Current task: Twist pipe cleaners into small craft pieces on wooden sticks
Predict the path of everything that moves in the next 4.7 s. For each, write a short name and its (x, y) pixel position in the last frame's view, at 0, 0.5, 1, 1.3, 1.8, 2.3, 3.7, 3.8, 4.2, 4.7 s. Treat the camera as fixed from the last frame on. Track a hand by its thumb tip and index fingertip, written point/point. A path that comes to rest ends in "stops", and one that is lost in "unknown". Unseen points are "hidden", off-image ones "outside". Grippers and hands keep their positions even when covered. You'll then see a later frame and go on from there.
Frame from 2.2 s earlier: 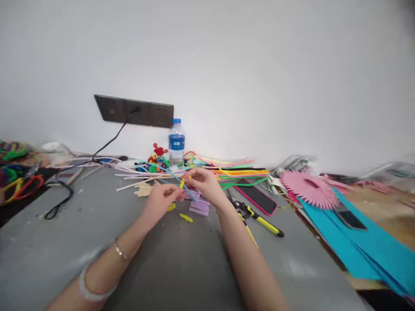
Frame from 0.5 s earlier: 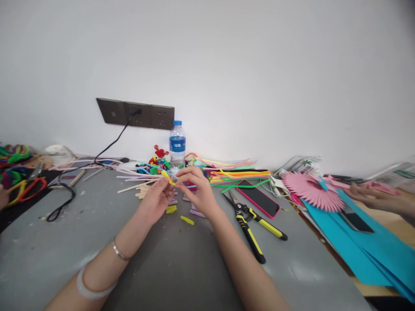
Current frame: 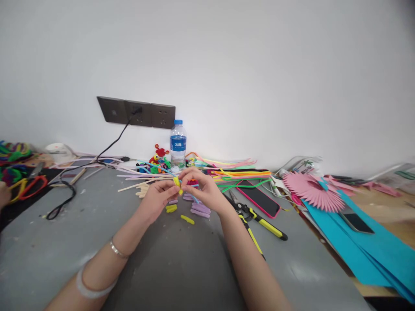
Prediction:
short yellow pipe cleaner: (178, 184) (185, 187) (184, 185) (183, 185) (182, 185) (181, 184) (184, 180) (186, 180) (179, 187) (177, 190)
left hand: (182, 188)/(179, 189) (184, 193)/(183, 195) (185, 193)/(184, 195) (185, 193)/(184, 193) (184, 189)/(181, 192) (183, 188)/(179, 191) (179, 181)/(176, 183) (180, 183)/(176, 185) (179, 181)/(177, 181) (180, 183)/(177, 184)
right hand: (181, 187)/(183, 189) (183, 190)/(185, 189) (183, 188)/(182, 184) (183, 185)/(180, 181) (182, 183)/(183, 183) (180, 186)/(180, 181) (183, 179)/(185, 176) (186, 178)/(187, 176) (178, 187)/(179, 186) (177, 187)/(179, 188)

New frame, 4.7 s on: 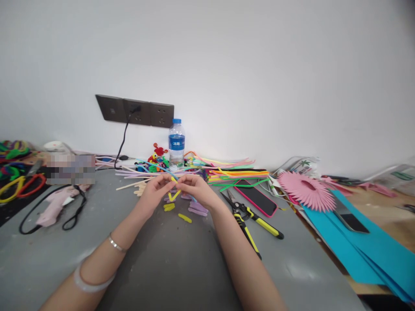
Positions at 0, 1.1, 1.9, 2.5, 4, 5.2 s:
short yellow pipe cleaner: (174, 189) (174, 178) (177, 185) (180, 199) (178, 183) (175, 182)
left hand: (177, 182)/(175, 183) (174, 180)/(172, 179) (178, 192)/(175, 197) (184, 208)/(178, 214) (182, 187)/(181, 191) (177, 185)/(176, 194)
right hand: (174, 186)/(177, 187) (174, 182)/(177, 182) (183, 187)/(181, 187) (178, 191)/(180, 192) (176, 179)/(182, 181) (177, 182)/(175, 182)

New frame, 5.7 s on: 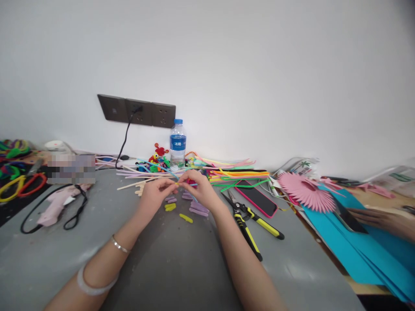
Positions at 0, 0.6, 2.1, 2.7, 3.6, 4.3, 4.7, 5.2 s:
short yellow pipe cleaner: (177, 184) hidden (159, 201) stops
light blue pipe cleaner: hidden hidden hidden hidden (165, 169) (170, 170) (196, 156) (187, 167)
left hand: (178, 185)/(177, 187) (176, 187)/(177, 189) (159, 201)/(155, 202) unknown
right hand: (179, 183)/(179, 186) (179, 185)/(180, 188) (192, 184)/(191, 187) (184, 211)/(180, 194) (199, 182)/(194, 179) (188, 174)/(186, 175) (190, 158)/(193, 161) (177, 168)/(180, 170)

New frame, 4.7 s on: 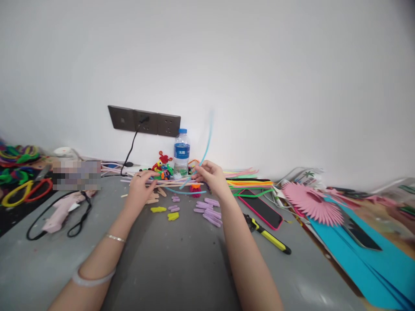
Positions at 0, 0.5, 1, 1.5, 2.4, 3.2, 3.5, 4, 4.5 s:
light blue pipe cleaner: (200, 164) (191, 175) (199, 168) (199, 167) (205, 162) (201, 164) (204, 166) (192, 201) (188, 213)
left hand: (157, 179)/(160, 177) (169, 182)/(168, 181) (175, 189)/(175, 189) (177, 194)/(176, 197) (174, 184)/(172, 184) (175, 183)/(170, 187) (172, 181)/(169, 185) (159, 173)/(155, 175) (179, 189)/(178, 182)
right hand: (194, 167)/(197, 169) (182, 176)/(184, 178) (189, 172)/(192, 173) (190, 172)/(190, 171) (199, 163)/(199, 166) (196, 166)/(192, 170) (212, 158)/(207, 160) (217, 163)/(205, 178) (176, 194)/(176, 196)

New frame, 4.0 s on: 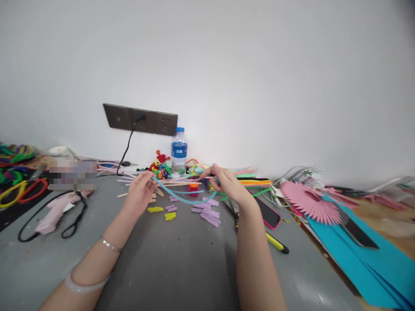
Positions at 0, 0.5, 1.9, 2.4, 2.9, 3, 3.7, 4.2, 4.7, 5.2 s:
light blue pipe cleaner: (188, 201) (184, 213) (191, 216) (190, 215) (184, 214) (182, 209) (172, 171) (169, 165) (177, 178) (177, 181)
yellow and black cutting pliers: (266, 236) (266, 236) (266, 236) (266, 236) (266, 236) (266, 236) (266, 236) (266, 236) (247, 228) (260, 242)
left hand: (155, 172)/(150, 174) (175, 189)/(175, 182) (175, 189)/(174, 189) (176, 187)/(174, 192) (172, 183)/(166, 189) (169, 181)/(163, 187) (153, 176)/(152, 176) (147, 172)/(145, 172) (158, 176)/(156, 178) (158, 176)/(157, 177)
right hand: (213, 162)/(202, 177) (171, 193)/(171, 196) (171, 193)/(180, 193) (174, 193)/(179, 191) (169, 194)/(174, 196) (171, 196)/(173, 202) (188, 165)/(191, 181) (242, 147)/(237, 164) (249, 247)/(257, 230) (265, 255)/(265, 243)

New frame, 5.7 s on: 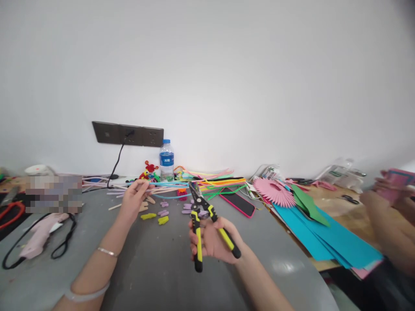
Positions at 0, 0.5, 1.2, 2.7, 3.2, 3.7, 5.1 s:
light blue pipe cleaner: (170, 184) (171, 185) (174, 193) (153, 183) (170, 189) (171, 188) (173, 197)
yellow and black cutting pliers: (205, 216) (201, 212) (210, 210) (228, 220) stops
left hand: (150, 183)/(148, 184) (152, 184)/(150, 185) (153, 187)/(153, 188) (143, 183)/(141, 181) (157, 186)/(151, 184) (165, 193)/(162, 192) (167, 191)/(164, 193)
right hand: (214, 224)/(196, 225) (208, 216)/(191, 217) (209, 215)/(203, 217) (223, 224)/(226, 210) (191, 196)/(190, 187) (184, 174)/(180, 181) (172, 201)/(186, 204)

